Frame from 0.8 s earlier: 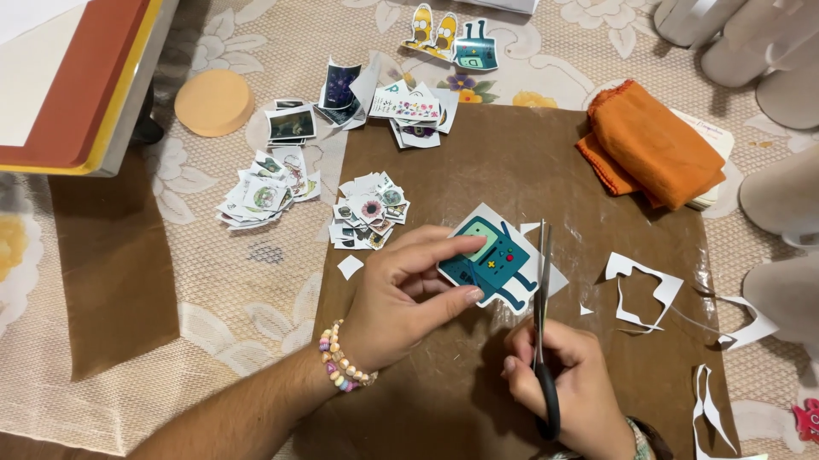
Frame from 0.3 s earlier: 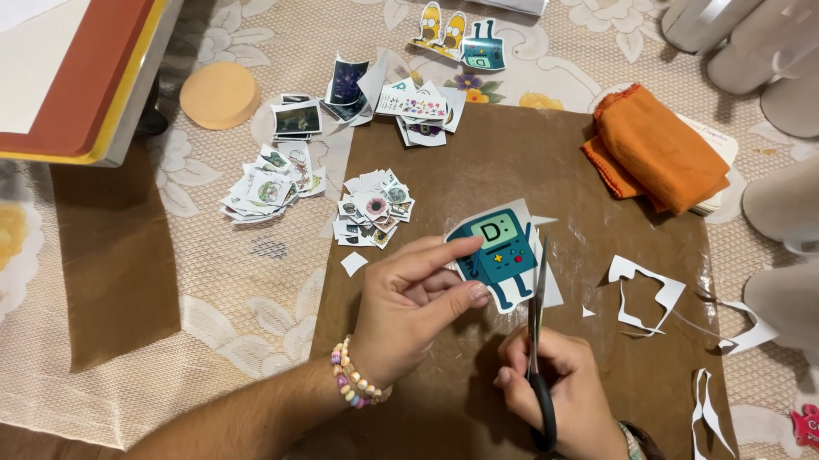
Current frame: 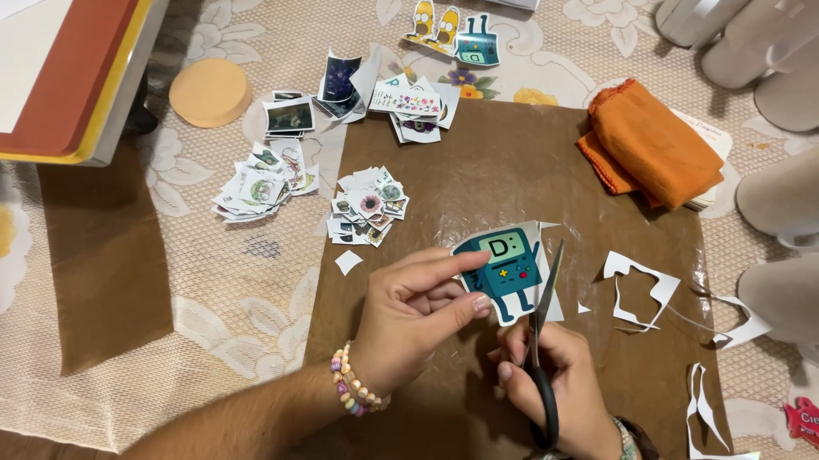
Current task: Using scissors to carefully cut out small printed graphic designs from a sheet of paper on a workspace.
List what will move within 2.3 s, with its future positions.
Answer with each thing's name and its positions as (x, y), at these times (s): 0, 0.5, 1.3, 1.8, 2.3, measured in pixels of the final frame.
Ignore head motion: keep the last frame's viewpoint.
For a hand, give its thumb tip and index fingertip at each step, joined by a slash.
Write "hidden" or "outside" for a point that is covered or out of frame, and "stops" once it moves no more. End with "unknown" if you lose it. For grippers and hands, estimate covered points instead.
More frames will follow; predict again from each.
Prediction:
black-handled scissors: (535, 345) (531, 349) (516, 361) stops
teal robot character paper cutout: (504, 271) (504, 272) (513, 283) stops
left hand: (487, 304)/(485, 257) (482, 298)/(488, 257) (476, 284)/(475, 270) (482, 297)/(481, 291) (484, 301)/(487, 299)
right hand: (497, 362)/(521, 369) (494, 368)/(520, 379) (487, 384)/(513, 393) (487, 390)/(509, 394) (494, 386)/(514, 391)

